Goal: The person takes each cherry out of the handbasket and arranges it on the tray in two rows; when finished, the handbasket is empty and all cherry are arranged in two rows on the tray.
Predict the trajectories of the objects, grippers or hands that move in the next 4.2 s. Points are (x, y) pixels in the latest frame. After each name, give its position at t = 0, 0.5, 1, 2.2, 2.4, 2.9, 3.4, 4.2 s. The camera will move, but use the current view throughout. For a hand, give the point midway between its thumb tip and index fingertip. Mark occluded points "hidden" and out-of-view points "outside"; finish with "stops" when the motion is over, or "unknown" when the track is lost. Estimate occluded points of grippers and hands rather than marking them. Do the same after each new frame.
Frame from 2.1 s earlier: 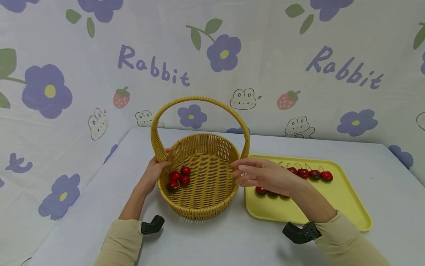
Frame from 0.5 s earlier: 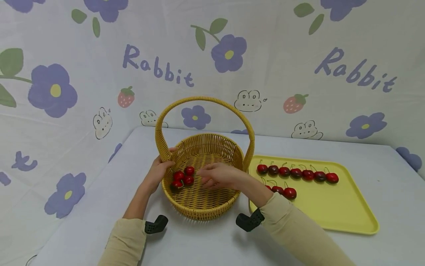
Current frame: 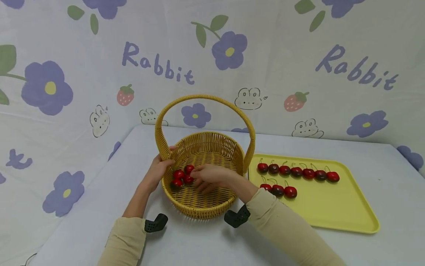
red cherry: (189, 179) (186, 182) (183, 183) hidden hidden (176, 189) (184, 179) (207, 177)
right hand: (197, 171) (193, 175) (188, 179) (184, 185) (183, 186) (181, 185) (188, 176) (210, 173)

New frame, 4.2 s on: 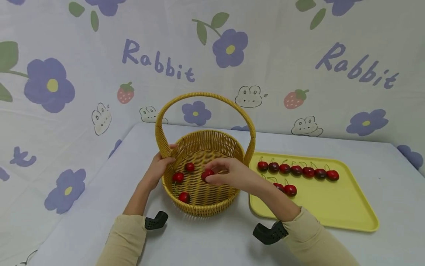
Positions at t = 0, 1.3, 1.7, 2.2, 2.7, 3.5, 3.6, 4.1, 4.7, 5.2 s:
red cherry: (208, 176) (268, 175) (286, 174) (301, 175) (305, 181) (304, 187) stops
right hand: (210, 171) (265, 169) (283, 168) (296, 169) (298, 175) (296, 180) (296, 180) (301, 176) (295, 165) (269, 163)

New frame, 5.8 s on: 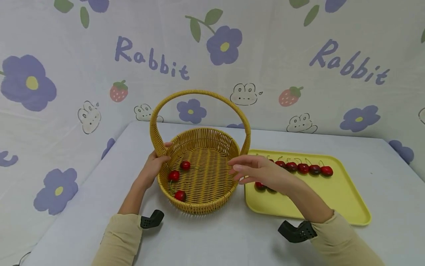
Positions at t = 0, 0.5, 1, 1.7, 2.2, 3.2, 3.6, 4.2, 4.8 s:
red cherry: (180, 196) (180, 196) (180, 196) (180, 196) (180, 196) (195, 183) (209, 180) (233, 181) (255, 185)
right hand: (233, 164) (214, 164) (203, 169) (193, 178) (183, 188) (197, 175) (211, 173) (232, 173) (254, 177)

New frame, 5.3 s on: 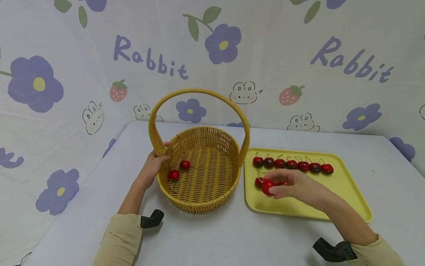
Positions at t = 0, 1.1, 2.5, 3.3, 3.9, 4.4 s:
red cherry: (269, 188) (299, 186) (311, 187) stops
right hand: (266, 180) (295, 178) (305, 179) (304, 177) (307, 178) (313, 177)

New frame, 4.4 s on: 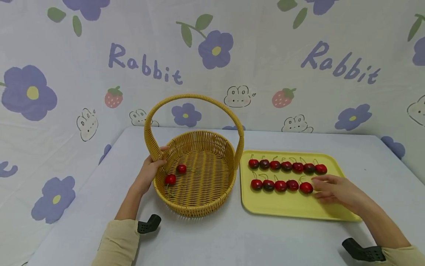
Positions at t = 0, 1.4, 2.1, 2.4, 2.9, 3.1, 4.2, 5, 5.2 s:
red cherry: (181, 169) (181, 169) (181, 169) (181, 169) (181, 169) (181, 169) (181, 169) (178, 179) (176, 185)
red cherry: (170, 180) (170, 180) (170, 180) (170, 180) (170, 180) (170, 180) (170, 180) (167, 186) (170, 195)
right hand: (307, 177) (257, 159) (220, 155) (211, 154) (202, 153) (200, 152) (189, 160) (183, 170) (181, 173)

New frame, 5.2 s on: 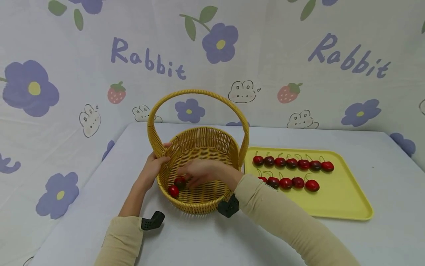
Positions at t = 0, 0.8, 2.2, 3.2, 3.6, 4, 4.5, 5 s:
red cherry: (180, 182) (173, 189) (181, 181) (215, 175) (238, 180) (261, 184) (282, 185) (307, 182)
red cherry: (173, 191) (182, 198) stops
right hand: (185, 170) (179, 181) (187, 178) (219, 169) (238, 174) (259, 176) (279, 176) (302, 174)

